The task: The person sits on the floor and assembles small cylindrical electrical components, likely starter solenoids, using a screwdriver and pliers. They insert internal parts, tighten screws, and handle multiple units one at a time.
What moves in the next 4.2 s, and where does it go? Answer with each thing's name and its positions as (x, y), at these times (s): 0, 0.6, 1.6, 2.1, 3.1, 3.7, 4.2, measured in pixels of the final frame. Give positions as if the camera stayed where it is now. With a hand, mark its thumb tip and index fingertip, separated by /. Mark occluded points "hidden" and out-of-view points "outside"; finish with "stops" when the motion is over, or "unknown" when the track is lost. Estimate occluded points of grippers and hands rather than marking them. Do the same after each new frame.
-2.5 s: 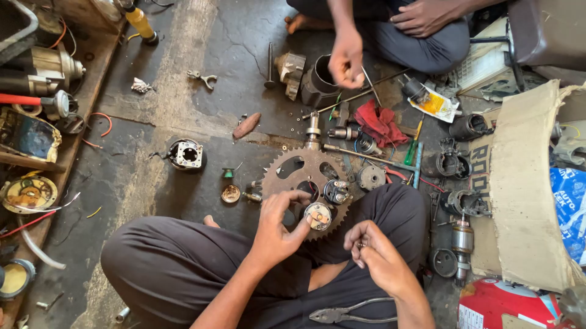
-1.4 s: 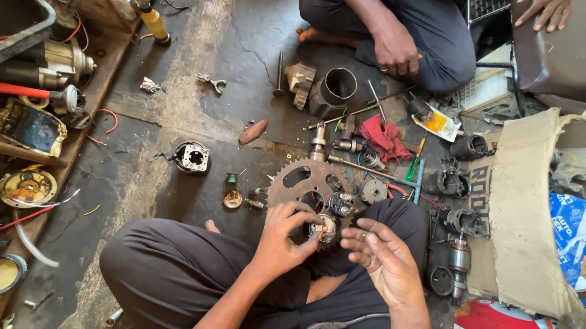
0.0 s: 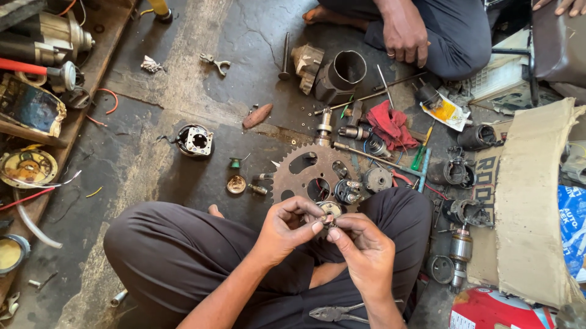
right hand: (335, 233)/(336, 222) (339, 227)/(342, 207) (333, 222)/(334, 212) (333, 222)/(339, 203) (360, 221)/(364, 213) (339, 224)/(335, 212) (340, 220)/(339, 209)

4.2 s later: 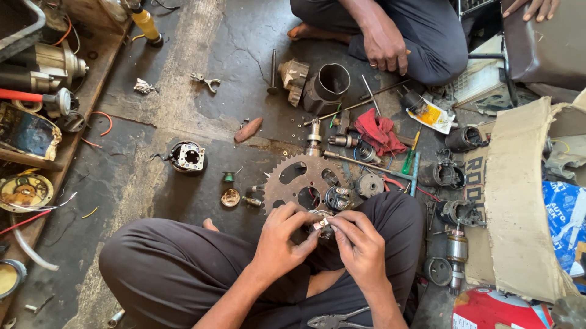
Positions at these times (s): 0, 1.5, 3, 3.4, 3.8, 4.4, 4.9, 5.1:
black solenoid cap with terminal bolts: (337, 198) (337, 198) (337, 198) (337, 198) (357, 199) (337, 256) (258, 203) (260, 203)
left hand: (317, 234)/(315, 219) (315, 237)/(317, 219) (322, 245)/(320, 205) (320, 244)/(321, 207) (325, 247)/(322, 206) (339, 283)/(342, 228) (282, 224)/(267, 180) (286, 224)/(271, 179)
right hand: (335, 227)/(332, 216) (333, 228)/(331, 218) (353, 231)/(351, 221) (346, 218)/(365, 190) (352, 200)/(354, 190) (364, 234)/(334, 252) (366, 238)/(357, 236) (362, 240)/(353, 229)

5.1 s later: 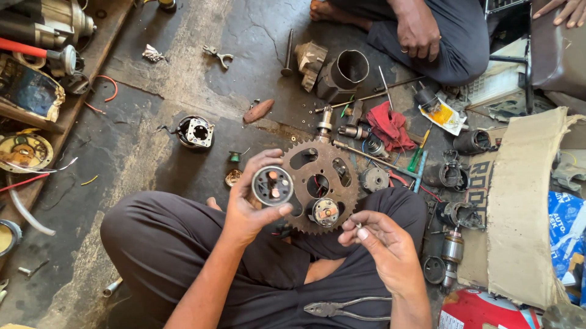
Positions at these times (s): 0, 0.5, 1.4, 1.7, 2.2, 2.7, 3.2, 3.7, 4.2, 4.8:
black solenoid cap with terminal bolts: (272, 186) (275, 186) (279, 189) (294, 194) (314, 215) (315, 215) (317, 217) (312, 216) (323, 237) (327, 253)
left hand: (291, 209)/(279, 163) (295, 214)/(283, 164) (300, 214)/(293, 166) (309, 218)/(301, 170) (319, 238)/(322, 192) (320, 240)/(322, 194) (321, 241)/(324, 195) (320, 240)/(318, 191) (327, 267)/(329, 213) (330, 286)/(338, 224)
right hand: (363, 232)/(355, 221) (353, 224)/(353, 204) (337, 219)/(333, 204) (343, 220)/(345, 200) (342, 221)/(343, 204) (340, 219)/(341, 205) (338, 219)/(341, 204) (346, 219)/(350, 205) (341, 255)/(336, 221) (352, 267)/(337, 224)

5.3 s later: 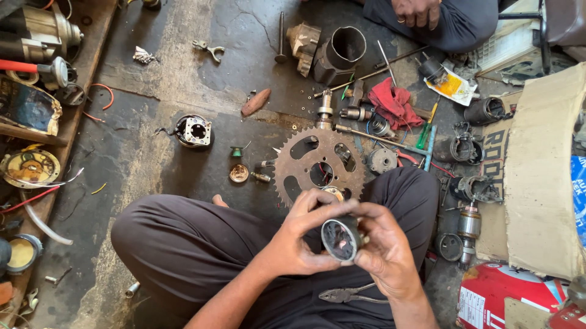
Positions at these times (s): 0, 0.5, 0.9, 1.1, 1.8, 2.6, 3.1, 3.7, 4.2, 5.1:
black solenoid cap with terminal bolts: (341, 239) (340, 221) (308, 170) (303, 166) (311, 174) (323, 175) (323, 174) (317, 172) stops
left hand: (340, 262)/(349, 204) (347, 249)/(348, 198) (324, 189)/(316, 155) (321, 181)/(315, 151) (323, 188)/(317, 155) (333, 185)/(327, 157) (325, 187)/(330, 158) (321, 182)/(319, 154) (326, 182)/(320, 152) (322, 185)/(319, 148)
right hand: (362, 257)/(357, 207) (343, 248)/(370, 212) (408, 248)/(413, 235) (410, 252)/(415, 243) (354, 150)/(352, 150) (342, 195)/(335, 181) (344, 193)/(334, 178) (331, 195)/(323, 175) (336, 191)/(329, 175) (338, 188)/(331, 174)

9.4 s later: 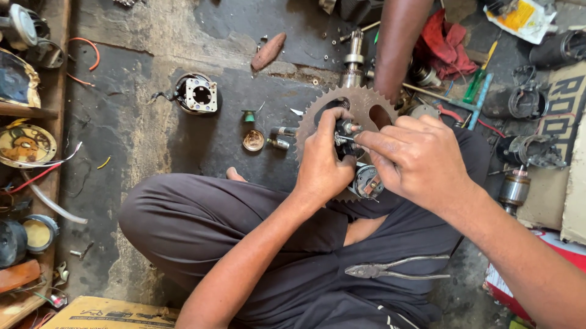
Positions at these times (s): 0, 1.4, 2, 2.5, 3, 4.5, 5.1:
cylindrical solenoid body with copper contact plate: (367, 182) (367, 182) (367, 182) (367, 182) (367, 182) (415, 133) (403, 131)
black solenoid cap with terminal bolts: (347, 137) (344, 137) (344, 137) (342, 136) (342, 137) (326, 122) (324, 125)
thin metal screwdriver: (353, 139) (349, 142) (351, 142) (347, 140) (352, 141) (455, 112) (449, 106)
left hand: (349, 151)/(347, 112) (349, 150)/(344, 113) (349, 151)/(345, 114) (347, 151)/(341, 112) (350, 150)/(340, 113) (349, 130)/(331, 109) (351, 131)/(326, 113)
right hand: (370, 154)/(361, 140) (367, 168)/(358, 147) (367, 161)/(359, 146) (367, 163)/(356, 144) (366, 154)/(363, 143) (399, 142)/(432, 122) (388, 138)/(422, 116)

